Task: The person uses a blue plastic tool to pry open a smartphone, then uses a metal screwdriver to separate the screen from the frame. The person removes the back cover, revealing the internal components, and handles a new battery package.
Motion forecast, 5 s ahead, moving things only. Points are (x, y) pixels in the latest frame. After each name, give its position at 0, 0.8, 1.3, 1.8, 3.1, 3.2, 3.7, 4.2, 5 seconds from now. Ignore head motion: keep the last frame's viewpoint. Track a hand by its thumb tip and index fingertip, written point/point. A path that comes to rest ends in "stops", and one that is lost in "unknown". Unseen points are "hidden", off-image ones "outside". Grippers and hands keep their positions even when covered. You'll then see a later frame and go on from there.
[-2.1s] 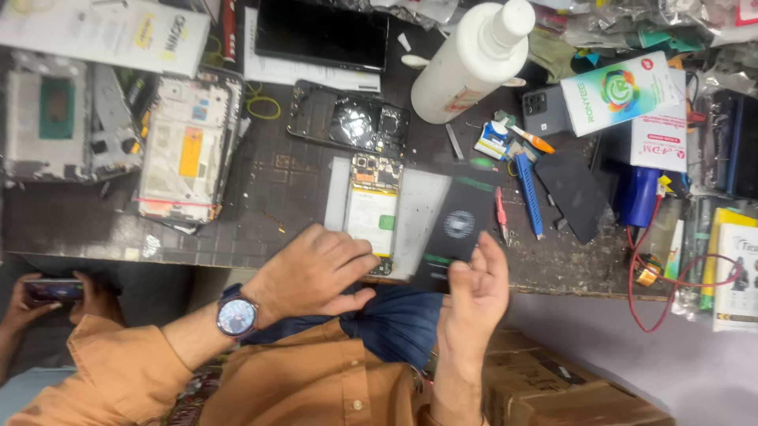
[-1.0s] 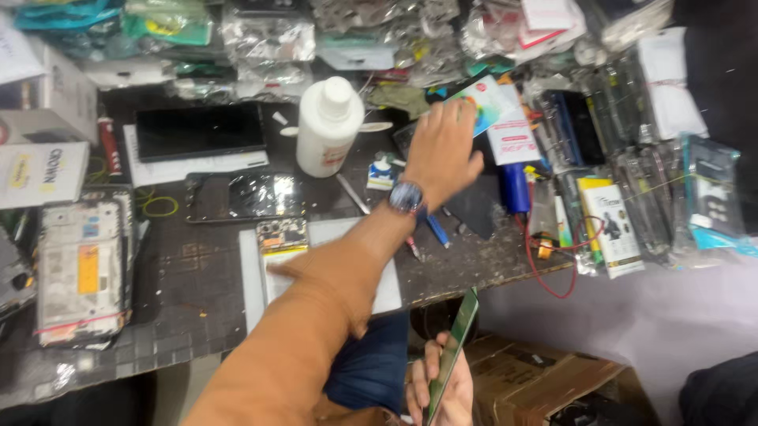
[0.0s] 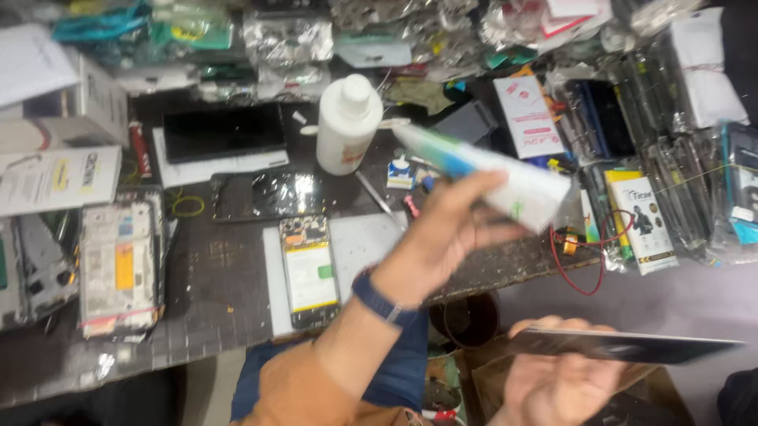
black and green screen protector card: (623, 346) (562, 381) hidden hidden hidden hidden hidden hidden hidden
white and green sleeve package with colorful logo: (486, 175) (435, 292) (433, 304) (400, 288) (514, 136) (507, 135) (517, 143) stops
opened smartphone with exposed battery: (309, 270) (309, 270) (309, 270) (309, 270) (309, 270) (309, 270) (298, 278) (308, 273) (312, 285)
left hand: (492, 175)/(508, 169) (427, 291)/(460, 287) (420, 293)/(474, 298) (435, 311)/(459, 302) (280, 323)/(260, 309) (284, 317)/(257, 302) (323, 290)/(250, 257) (320, 291)/(273, 268) (323, 312)/(278, 265)
right hand: (570, 358)/(580, 346) (533, 335)/(560, 350) (494, 348)/(539, 318) (433, 337)/(451, 289) (540, 162)/(553, 158) (528, 174)/(557, 160) (358, 295)/(367, 275) (352, 306)/(358, 289) (365, 304)/(371, 288)

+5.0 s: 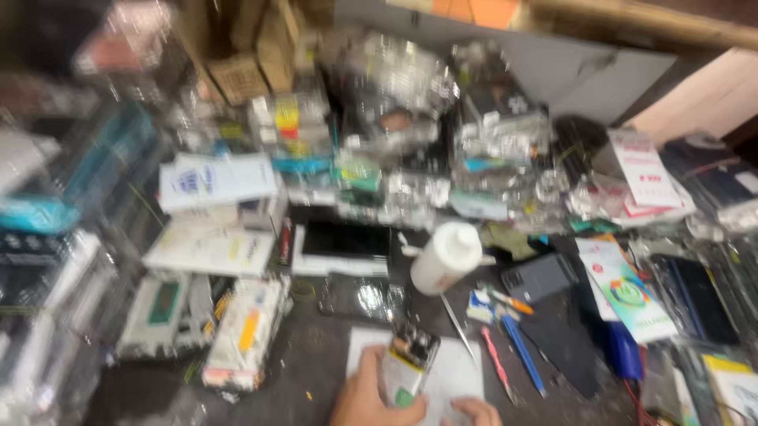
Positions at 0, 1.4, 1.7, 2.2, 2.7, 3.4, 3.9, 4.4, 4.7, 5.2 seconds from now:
opened smartphone with exposed battery: (406, 369) (387, 375) (388, 379) (393, 389) outside outside outside (389, 416) stops
left hand: (422, 396)/(388, 341) (394, 372)/(409, 349) (387, 367)/(410, 353) (376, 360)/(414, 362) (383, 391)/(428, 390) (401, 403)/(434, 407) (380, 396)/(427, 399) (352, 382)/(412, 380) stops
right hand: (449, 404)/(459, 389) outside/(464, 415) outside/(438, 422) outside outside/(449, 420) (440, 421)/(445, 414) outside/(445, 419) outside outside outside

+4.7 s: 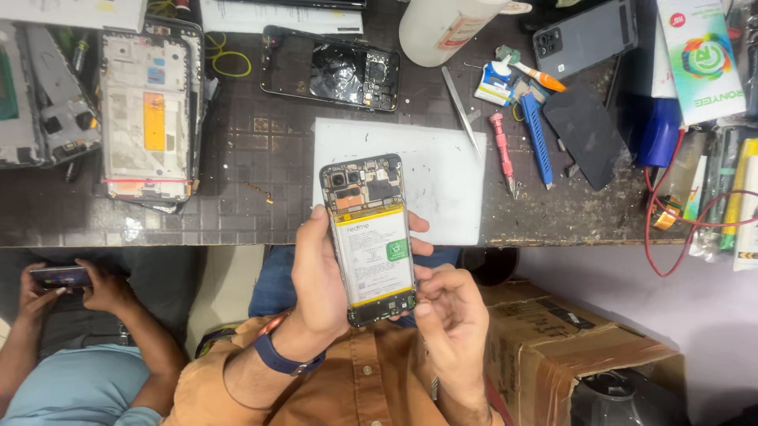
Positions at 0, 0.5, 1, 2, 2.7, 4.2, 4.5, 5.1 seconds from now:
opened smartphone with exposed battery: (371, 240) (375, 238) (377, 238) (364, 227) (394, 236) (409, 249) (409, 249) (408, 237)
left hand: (317, 205)/(401, 200) (320, 204)/(406, 200) (323, 209)/(410, 203) (308, 198)/(397, 189) (343, 190)/(414, 193) (372, 218)/(419, 199) stops
right hand: (418, 302)/(426, 288) (425, 284)/(417, 273) (423, 286)/(416, 267) (426, 296)/(440, 273) (434, 310)/(447, 272) (435, 243)/(442, 206) (435, 250)/(436, 212) (423, 254)/(452, 214)

